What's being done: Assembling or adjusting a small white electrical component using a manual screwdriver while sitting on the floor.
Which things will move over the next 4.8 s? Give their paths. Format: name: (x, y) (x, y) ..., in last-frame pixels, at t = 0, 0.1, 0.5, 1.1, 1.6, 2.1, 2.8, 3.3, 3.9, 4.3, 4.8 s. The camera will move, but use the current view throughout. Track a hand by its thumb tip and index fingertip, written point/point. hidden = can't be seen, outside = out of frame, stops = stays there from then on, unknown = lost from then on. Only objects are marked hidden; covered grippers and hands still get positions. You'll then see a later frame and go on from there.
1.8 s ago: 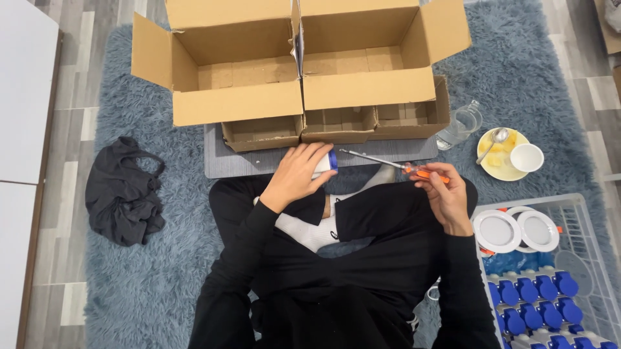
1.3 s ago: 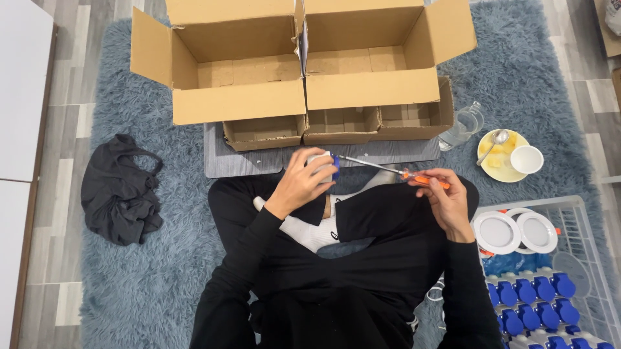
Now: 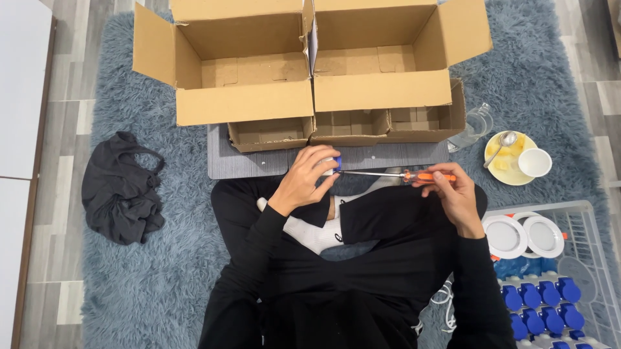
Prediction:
left hand: (338, 174)/(339, 165) (337, 175)/(338, 166) (337, 174)/(341, 166) (335, 174)/(341, 167) (332, 175)/(341, 166) (331, 176)/(341, 167) (333, 174)/(340, 167) (337, 172)/(339, 167) (340, 166)/(344, 157) (330, 156)/(334, 153) (291, 138)/(289, 137)
right hand: (437, 173)/(430, 167) (437, 173)/(430, 167) (428, 178)/(424, 170) (422, 177)/(421, 166) (422, 175)/(420, 166) (420, 177)/(419, 168) (418, 178)/(416, 169) (426, 175)/(422, 170) (433, 178)/(427, 173) (438, 178)/(430, 174) (442, 181)/(433, 172)

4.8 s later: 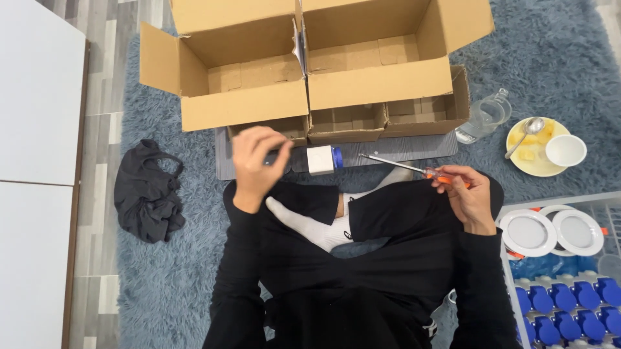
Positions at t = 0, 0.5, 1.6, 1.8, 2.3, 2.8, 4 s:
orange-handled screwdriver: (419, 171) (414, 168) (406, 176) (406, 175) (403, 174) (401, 174) (409, 175)
left hand: (289, 140)/(285, 139) (338, 174)/(335, 145) (341, 176)/(341, 165) (340, 175)/(341, 166) (340, 175)/(343, 167) (338, 177)/(342, 169) (342, 168)/(346, 162)
right hand: (455, 176)/(446, 168) (454, 176)/(445, 166) (449, 171)/(440, 167) (447, 171)/(439, 166) (433, 174)/(431, 166) (430, 172)/(428, 165) (440, 178)/(439, 171)

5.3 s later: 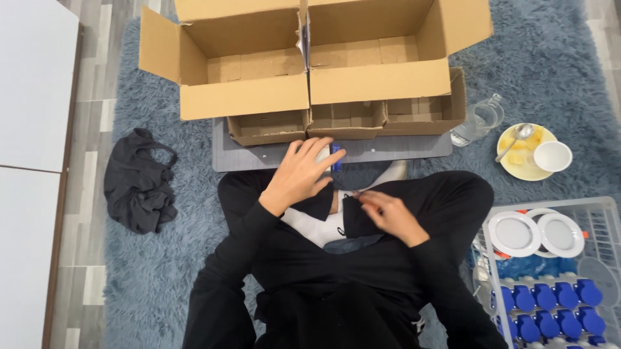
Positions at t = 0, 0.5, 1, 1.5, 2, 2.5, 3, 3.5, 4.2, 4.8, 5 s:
orange-handled screwdriver: (357, 195) (346, 207) (345, 207) (343, 215) (343, 215) (343, 215) (341, 195) (348, 198) (344, 219) (345, 223) (341, 224)
white plastic socket housing: (323, 157) (320, 158) (310, 163) (313, 153) stops
blue flip-lid socket insert with black back: (336, 157) (329, 161) (313, 159) (331, 216) (317, 218) (282, 211) (283, 201) stops
thin black rubber gasket: hidden hidden hidden hidden (338, 206) (420, 108) (409, 102) stops
left hand: (329, 177)/(344, 151) (330, 176)/(341, 155) (320, 173)/(325, 156) (345, 236)/(335, 217) (334, 232)/(319, 219) (295, 219)/(276, 208) (269, 199)/(283, 187) (280, 197)/(279, 193) (286, 191)/(290, 193) (296, 195)/(295, 201) (295, 197)/(293, 198)
right hand: (364, 207)/(360, 200) (347, 229)/(346, 217) (347, 223)/(347, 213) (349, 212)/(342, 200) (351, 200)/(344, 199) (443, 110)/(434, 106) (338, 218)/(347, 201) (359, 211)/(354, 196) (354, 230)/(351, 218) (356, 234)/(352, 223) (353, 240)/(349, 222)

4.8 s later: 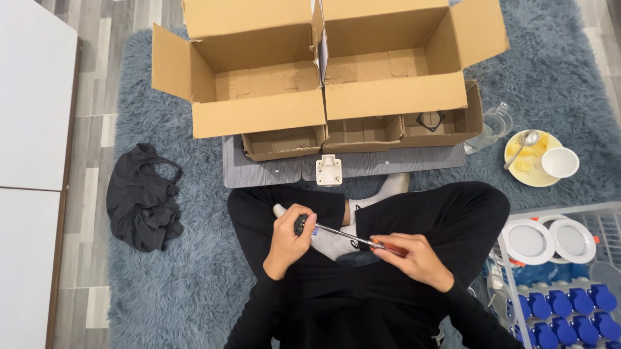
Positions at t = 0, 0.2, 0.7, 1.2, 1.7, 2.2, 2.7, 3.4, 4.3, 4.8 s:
orange-handled screwdriver: (367, 242) (362, 243) (351, 242) (349, 246) (354, 250) (353, 248) (352, 246) (353, 254) (353, 253) (351, 243)
blue flip-lid socket insert with black back: (305, 225) (303, 223) (297, 219) (294, 219) (300, 223) (299, 219) (296, 218) (302, 219) (300, 217) (298, 211)
left hand: (315, 214)/(313, 219) (313, 216)/(311, 217) (306, 209)/(304, 213) (303, 209)/(300, 214) (309, 213)/(307, 217) (307, 209)/(306, 213) (308, 210)/(306, 213) (311, 208)/(309, 213) (308, 208)/(307, 211) (306, 203)/(303, 205)
right hand: (377, 252)/(372, 240) (373, 257)/(367, 239) (362, 255)/(357, 238) (360, 259)/(356, 245) (363, 259)/(352, 250) (358, 259)/(354, 241) (361, 261)/(353, 248) (361, 267)/(352, 252) (360, 264)/(350, 248) (360, 256)/(354, 239)

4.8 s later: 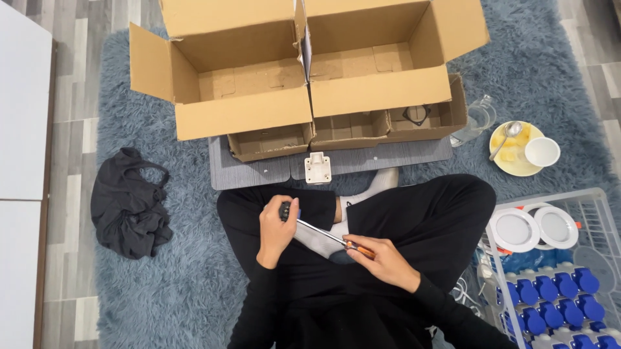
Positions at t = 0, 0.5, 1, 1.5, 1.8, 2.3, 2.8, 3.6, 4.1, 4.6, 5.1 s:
orange-handled screwdriver: (343, 241) (347, 209) (342, 214) (336, 224) stops
blue flip-lid socket insert with black back: (288, 211) (292, 212) (307, 221) (324, 230) (326, 232) (324, 238) (328, 243) (328, 246) (329, 238) (331, 227) (332, 229)
left hand: (296, 203)/(293, 205) (311, 217)/(296, 198) (306, 211)/(315, 209) (314, 214)/(332, 221) (312, 212)/(331, 223) (309, 214)/(333, 234) (313, 221)/(330, 245) (315, 220)/(334, 238) (320, 223)/(338, 234) (341, 238)/(334, 213) (344, 241)/(335, 215)
right hand: (351, 254)/(345, 237) (354, 222)/(351, 207) (346, 233)/(346, 217) (322, 245)/(322, 211) (321, 243)/(318, 219) (336, 242)/(330, 225) (350, 220)/(337, 227) (325, 263)/(328, 233) (326, 247)/(328, 223) (341, 230)/(338, 209) (341, 225)/(338, 215)

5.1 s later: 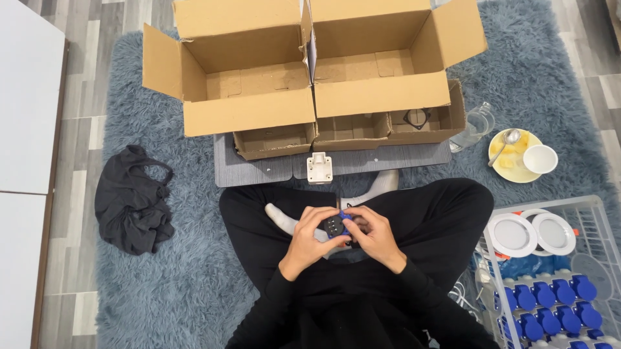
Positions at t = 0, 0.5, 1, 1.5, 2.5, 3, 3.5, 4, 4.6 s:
blue flip-lid socket insert with black back: (337, 225) (339, 224) (336, 222) (335, 222) (259, 120) (240, 93) hidden hidden hidden
left hand: (349, 237)/(340, 211) (346, 232)/(342, 213) (340, 230)/(338, 211) (331, 224)/(333, 205) (278, 132)/(262, 104) (236, 73)/(227, 65) (321, 186)/(304, 163) (347, 187)/(316, 157) (338, 184)/(313, 161)
right hand: (346, 222)/(342, 212) (347, 224)/(342, 210) (347, 224)/(343, 212) (347, 226)/(344, 213) (359, 216)/(351, 210) (367, 221)/(363, 214) (374, 181)/(379, 166) (376, 177)/(375, 168) (382, 173)/(374, 171)

